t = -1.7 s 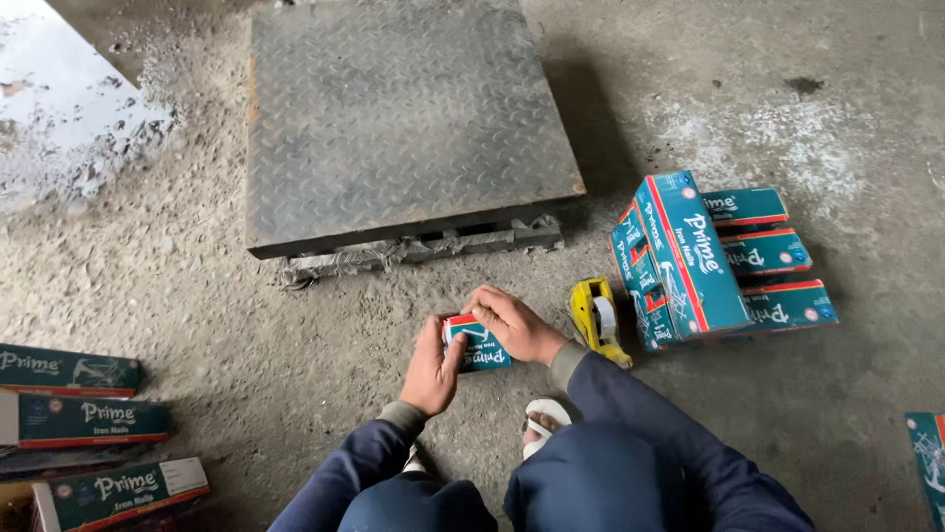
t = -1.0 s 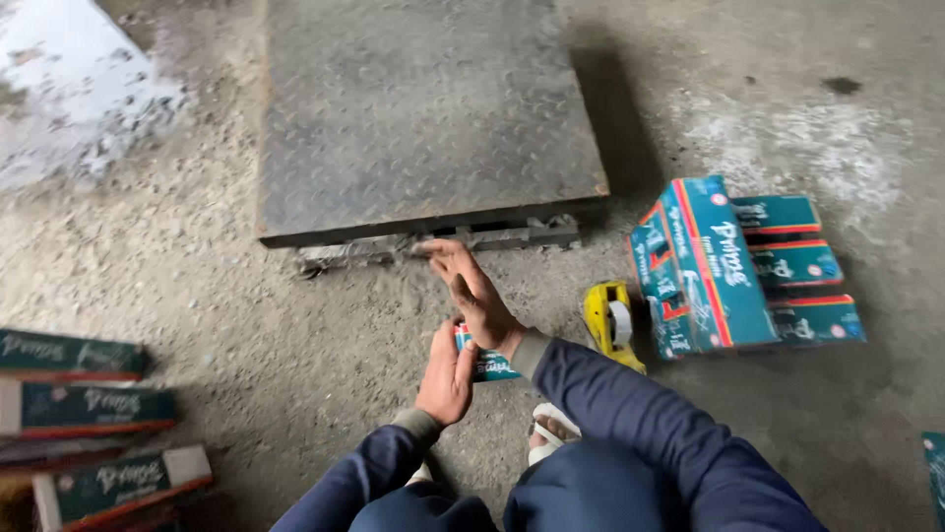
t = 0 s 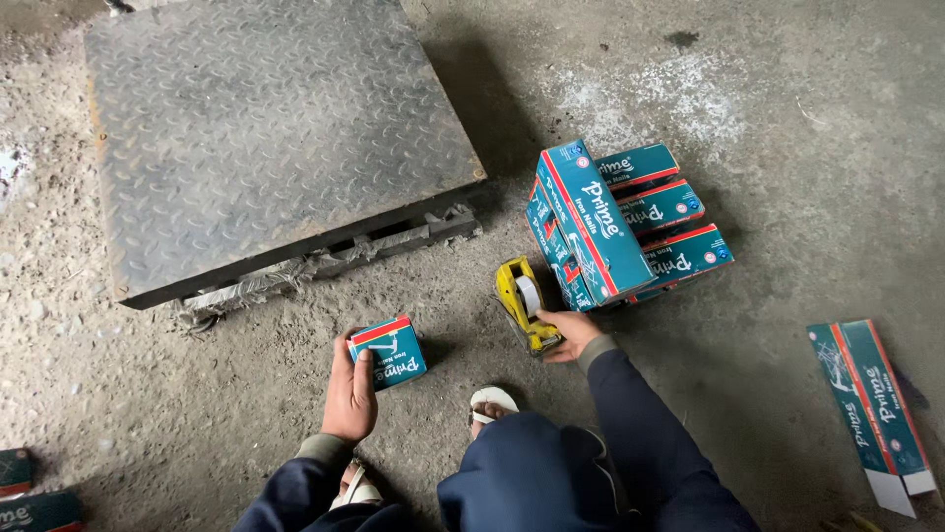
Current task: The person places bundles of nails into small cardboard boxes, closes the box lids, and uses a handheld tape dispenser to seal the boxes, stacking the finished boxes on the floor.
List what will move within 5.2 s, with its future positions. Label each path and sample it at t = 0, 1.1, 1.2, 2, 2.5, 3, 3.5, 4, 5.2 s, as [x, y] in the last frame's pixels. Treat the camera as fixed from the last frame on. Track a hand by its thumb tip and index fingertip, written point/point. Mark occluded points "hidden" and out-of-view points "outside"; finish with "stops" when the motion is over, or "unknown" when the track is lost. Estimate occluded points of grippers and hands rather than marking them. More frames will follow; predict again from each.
right hand: [536, 312]/[542, 317] [551, 328]/[544, 328] [554, 331]/[545, 328] [557, 346]/[560, 350] [557, 345]/[562, 346] [555, 346]/[563, 345] [562, 368]/[574, 371] [401, 323]/[400, 316] [369, 341]/[372, 323]

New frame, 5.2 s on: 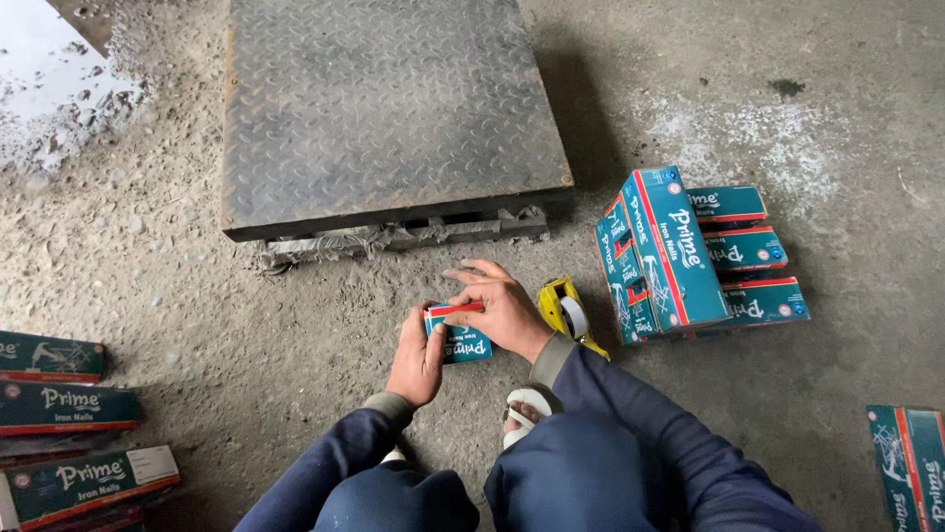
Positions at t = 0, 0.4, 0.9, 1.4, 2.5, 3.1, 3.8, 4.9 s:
teal Prime nail box: [459, 334] [460, 335] [453, 330] [452, 327] [755, 219] [750, 222] [738, 219] hidden
left hand: [439, 323]/[439, 302] [439, 324]/[441, 303] [426, 316]/[432, 298] [395, 318]/[404, 298] [416, 344]/[409, 328] [412, 347]/[406, 332] [414, 347]/[407, 332] [237, 441]/[209, 482]
right hand: [445, 318]/[450, 302] [446, 323]/[447, 301] [467, 380]/[460, 299] [479, 332]/[471, 316] [713, 242]/[778, 214] [706, 241]/[769, 213] [705, 242]/[757, 216] [627, 369]/[628, 358]

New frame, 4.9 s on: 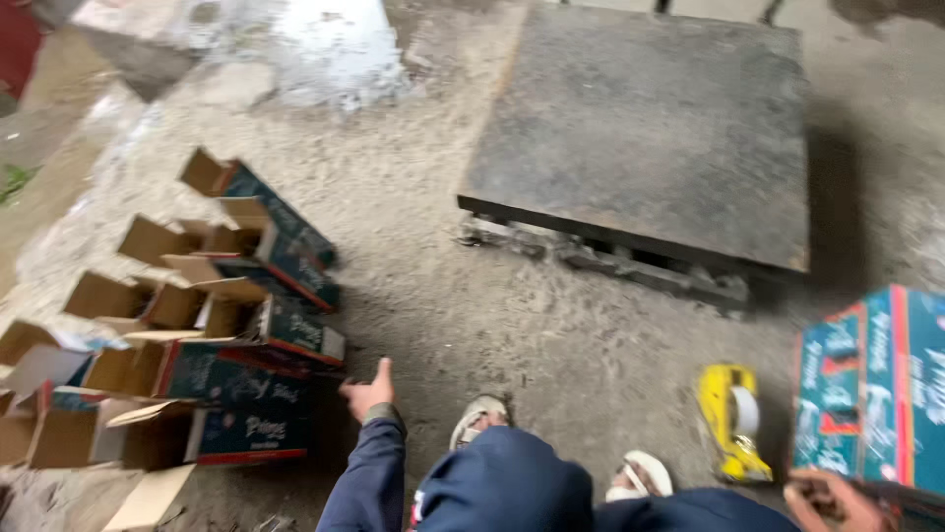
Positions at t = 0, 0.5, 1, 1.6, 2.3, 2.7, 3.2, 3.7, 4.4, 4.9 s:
teal Prime nail box: [281, 328] [280, 326] [277, 317] [481, 331] [611, 362] [606, 360] stops
left hand: [388, 358]/[356, 379] [309, 321]/[300, 348] [304, 320]/[238, 350] [466, 298]/[500, 294] [635, 409]/[619, 313] [619, 395]/[607, 312] [614, 404]/[600, 305] stops
right hand: [787, 490]/[792, 479] [773, 500]/[773, 470] unknown

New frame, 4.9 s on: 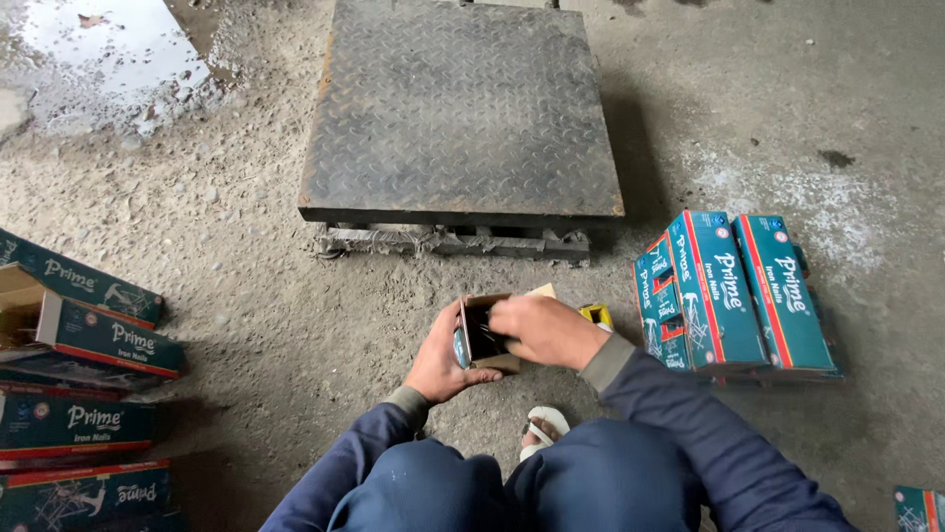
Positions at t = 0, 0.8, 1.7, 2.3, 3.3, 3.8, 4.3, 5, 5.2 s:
teal Prime nail box: [489, 332] [489, 334] [486, 327] [487, 326] [486, 327] [493, 338] [504, 328] [508, 331] [515, 328]
left hand: [501, 377]/[471, 293] [504, 376]/[472, 292] [501, 374]/[463, 281] [500, 373]/[462, 282] [502, 375]/[461, 283] [494, 412]/[467, 289] [496, 350]/[490, 297] [490, 355]/[495, 312] [526, 373]/[505, 297]
right hand: [503, 339]/[492, 333] [494, 318]/[491, 322] [494, 306]/[491, 306] [510, 301]/[506, 304] [515, 310]/[515, 315] [508, 332]/[516, 326] [555, 295]/[532, 294] [530, 304]/[509, 294] [536, 299]/[512, 289]

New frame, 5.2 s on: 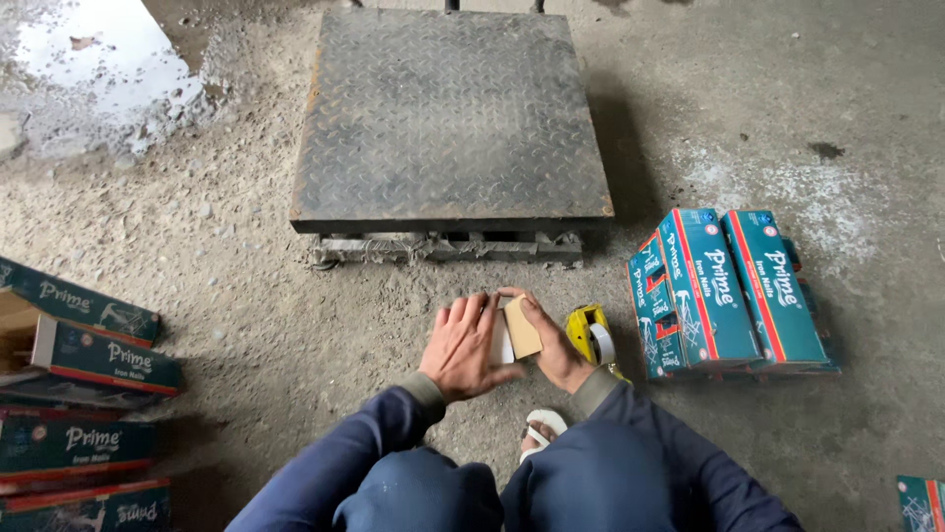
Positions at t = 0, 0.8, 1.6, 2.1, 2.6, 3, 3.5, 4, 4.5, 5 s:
teal Prime nail box: [502, 331] [483, 346] [494, 343] [501, 343] stops
yellow tape dispenser: [594, 340] [594, 340] [594, 340] [594, 340] [612, 347] [608, 348] [594, 336] stops
left hand: [515, 377]/[492, 301] [458, 313]/[455, 287] [500, 348]/[479, 316] [501, 344]/[487, 334] [497, 344]/[485, 333] [497, 344]/[481, 334] [496, 343]/[480, 337] [498, 342]/[482, 337] [504, 340]/[486, 316] [506, 343]/[484, 314]
right hand: [521, 302]/[498, 293] [473, 338]/[484, 311] [506, 315]/[501, 319] [636, 385]/[635, 388] [604, 365]/[608, 369] [614, 390]/[612, 387] [603, 404]/[601, 406] [613, 421]/[635, 429] [503, 318]/[503, 311] [488, 317]/[514, 280]

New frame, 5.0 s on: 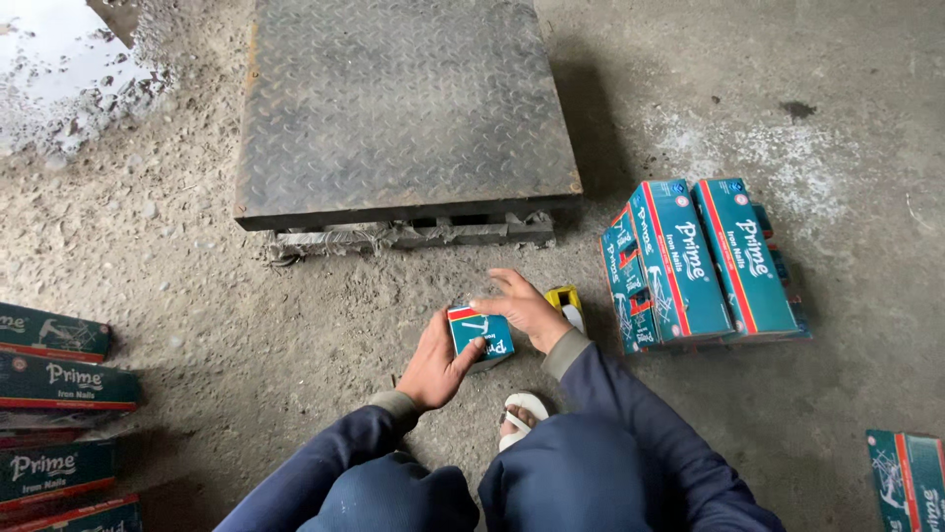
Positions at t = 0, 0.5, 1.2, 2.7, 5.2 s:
teal Prime nail box: [480, 334] [484, 333] [485, 340] [464, 341] [793, 248]
left hand: [482, 336]/[459, 306] [484, 337]/[460, 306] [485, 345]/[461, 311] [457, 338]/[441, 309] [314, 391]/[287, 395]
right hand: [463, 309]/[490, 268] [467, 312]/[484, 284] [470, 321]/[491, 280] [482, 386]/[480, 310] [808, 326]/[823, 329]

